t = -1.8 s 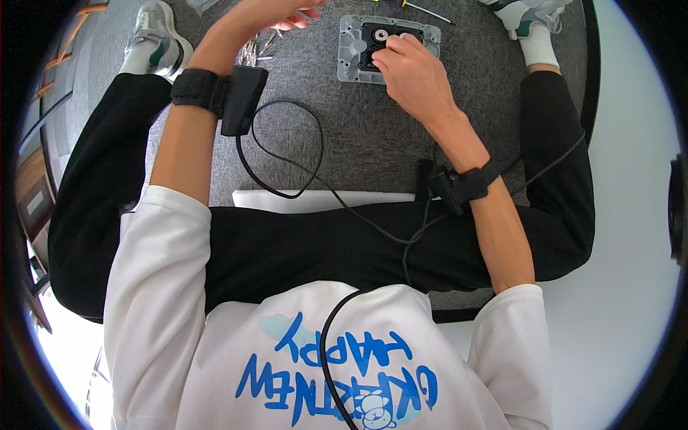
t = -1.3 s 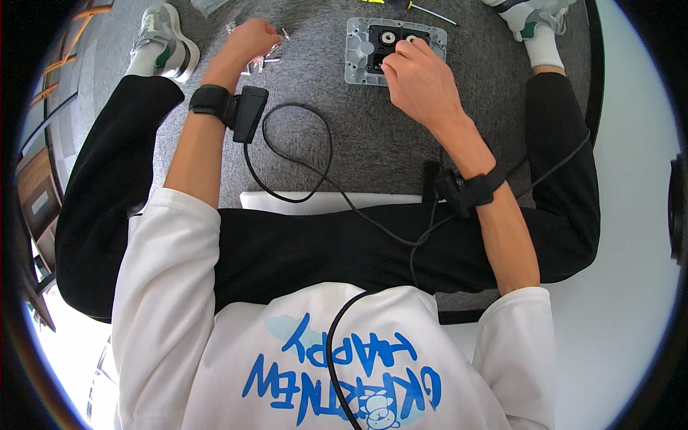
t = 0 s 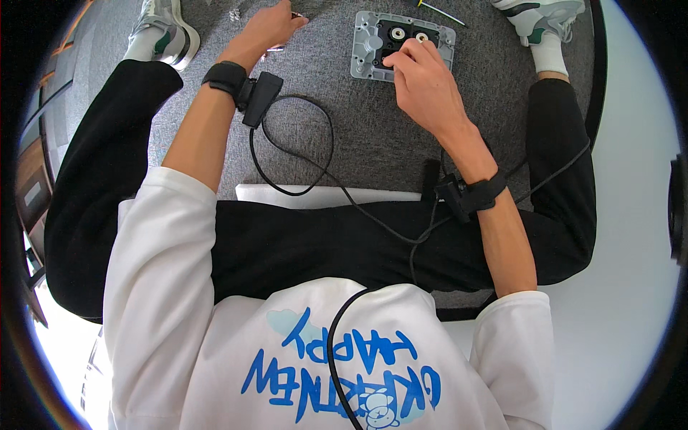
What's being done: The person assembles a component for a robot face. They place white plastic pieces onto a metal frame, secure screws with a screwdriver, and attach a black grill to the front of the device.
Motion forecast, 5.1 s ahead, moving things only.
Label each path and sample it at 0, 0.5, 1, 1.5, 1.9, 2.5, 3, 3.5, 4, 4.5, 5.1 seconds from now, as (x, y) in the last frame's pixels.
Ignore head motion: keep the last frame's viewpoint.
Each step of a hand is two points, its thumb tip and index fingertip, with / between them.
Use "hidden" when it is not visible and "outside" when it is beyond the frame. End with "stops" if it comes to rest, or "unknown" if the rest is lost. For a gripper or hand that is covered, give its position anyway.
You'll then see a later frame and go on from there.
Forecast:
small silver metal pin: hidden hidden (383, 19) (392, 34) (400, 47) hidden hidden hidden hidden hidden hidden
left hand: (298, 21)/(278, 18) (293, 14)/(277, 15) (367, 20)/(356, 14) (406, 35)/(390, 32) (404, 2)/(387, 11) outside outside (293, 19)/(285, 15) (280, 29)/(272, 31) (406, 19)/(401, 26) (406, 21)/(405, 29)
right hand: (396, 70)/(389, 63) (399, 67)/(393, 63) (415, 43)/(418, 36) (403, 45)/(417, 33) (407, 49)/(403, 37) (392, 58)/(394, 56) (392, 57)/(391, 54) (396, 58)/(391, 55) (405, 46)/(404, 43) (411, 34)/(412, 28) (418, 36)/(417, 34)

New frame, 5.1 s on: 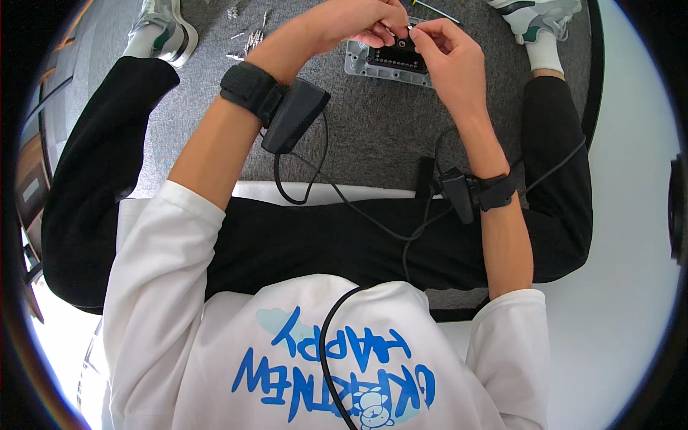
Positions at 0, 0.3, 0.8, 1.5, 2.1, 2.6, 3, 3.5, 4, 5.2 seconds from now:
left hand: (400, 19)/(399, 27) (364, 2)/(362, 14) outside/(342, 7) (263, 37)/(251, 38) (261, 34)/(256, 35) (371, 41)/(359, 49) (374, 42)/(365, 50) (331, 26)/(329, 30) (327, 21)/(328, 23) (305, 29)/(294, 29)
right hand: (412, 33)/(411, 31) (415, 38)/(417, 36) (394, 54)/(398, 53) (401, 45)/(414, 46) (395, 43)/(406, 43) (384, 46)/(388, 40) (386, 48)/(392, 44) (403, 55)/(406, 55) (394, 53)/(398, 50) (400, 48)/(403, 46)

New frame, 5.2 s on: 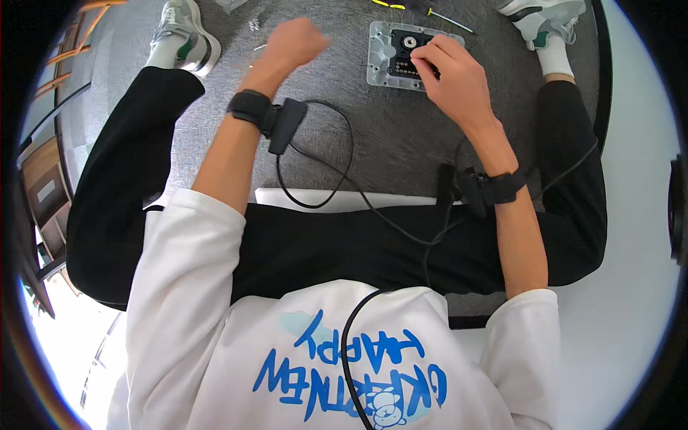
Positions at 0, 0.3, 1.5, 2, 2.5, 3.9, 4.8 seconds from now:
left hand: (323, 40)/(312, 41) (421, 27)/(408, 32) (254, 40)/(250, 42) (254, 48)/(248, 46) (295, 17)/(285, 19) (273, 35)/(273, 32) (279, 25)/(265, 31)
right hand: (416, 59)/(419, 57) (412, 49)/(423, 39) (420, 64)/(423, 63) (413, 64)/(421, 63) (416, 43)/(422, 39) (422, 62)/(424, 63) (424, 56)/(427, 55)

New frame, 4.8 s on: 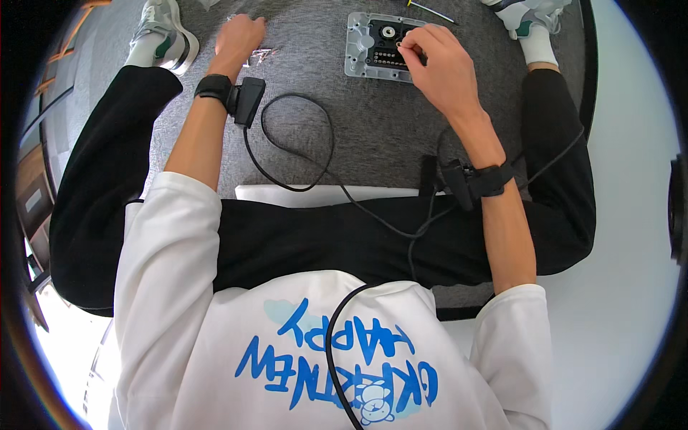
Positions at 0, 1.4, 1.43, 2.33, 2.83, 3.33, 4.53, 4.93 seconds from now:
small silver metal pin: hidden hidden hidden hidden hidden hidden (408, 24) (417, 46)
left hand: (260, 21)/(247, 27) (403, 28)/(392, 27) (403, 28)/(392, 27) (292, 11)/(289, 18) (250, 26)/(245, 28) (260, 36)/(253, 35) (397, 13)/(401, 29) (306, 2)/(307, 12)
right hand: (405, 46)/(407, 45) (420, 29)/(409, 29) (417, 31)/(406, 31) (416, 57)/(419, 56) (408, 54)/(411, 53) (411, 58)/(416, 57) (403, 35)/(413, 27) (426, 49)/(430, 44)

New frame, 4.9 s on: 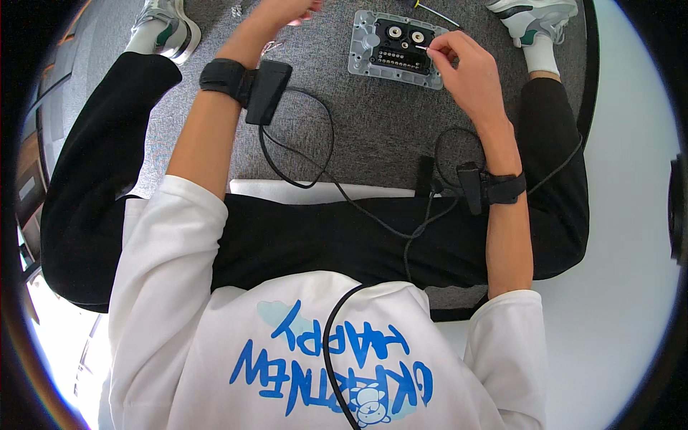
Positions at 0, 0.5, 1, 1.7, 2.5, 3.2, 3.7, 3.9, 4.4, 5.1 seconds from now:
small silver metal pin: hidden hidden hidden hidden (391, 30) (420, 58) hidden hidden hidden hidden
left hand: outside/(312, 8) (269, 31)/(258, 28) (266, 37)/(262, 33) (353, 2)/(342, 7) (386, 24)/(382, 28) (316, 17)/(315, 18) (260, 28)/(258, 26) (260, 33)/(253, 29) (253, 42)/(246, 37) (245, 37)/(247, 34)
right hand: (430, 51)/(434, 47) (416, 59)/(421, 57) (408, 54)/(415, 49) (417, 56)/(425, 47) (404, 45)/(416, 41) (425, 58)/(429, 53) (415, 57)/(420, 54) (414, 57)/(424, 53) (416, 55)/(423, 50) (404, 47)/(414, 45)

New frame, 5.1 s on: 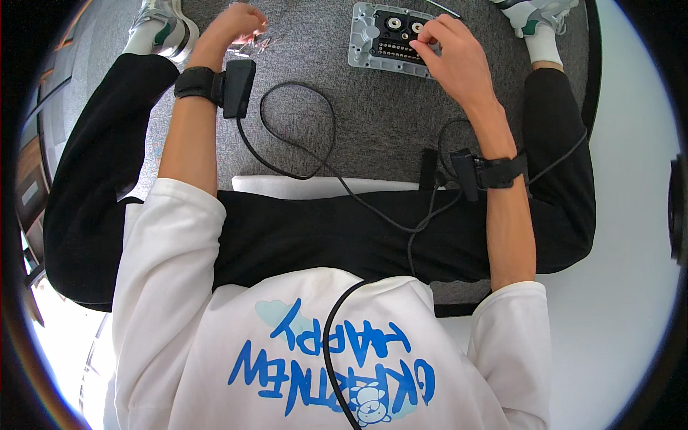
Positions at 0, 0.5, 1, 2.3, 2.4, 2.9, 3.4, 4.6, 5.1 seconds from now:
small silver metal pin: (259, 33) (405, 34) (412, 36) (435, 55) (431, 54) hidden hidden hidden hidden
left hand: (255, 30)/(257, 27) (398, 27)/(399, 31) (409, 28)/(406, 32) (258, 28)/(256, 30) (249, 31)/(246, 34) (267, 34)/(254, 34) outside/(312, 0) (410, 26)/(406, 35) (410, 19)/(406, 28)
right hand: (416, 42)/(425, 40) (408, 45)/(418, 36) (419, 38)/(424, 32) (441, 53)/(444, 50) (438, 52)/(439, 49) (433, 56)/(437, 50) (448, 48)/(456, 40) (412, 43)/(425, 34) (433, 31)/(438, 29)

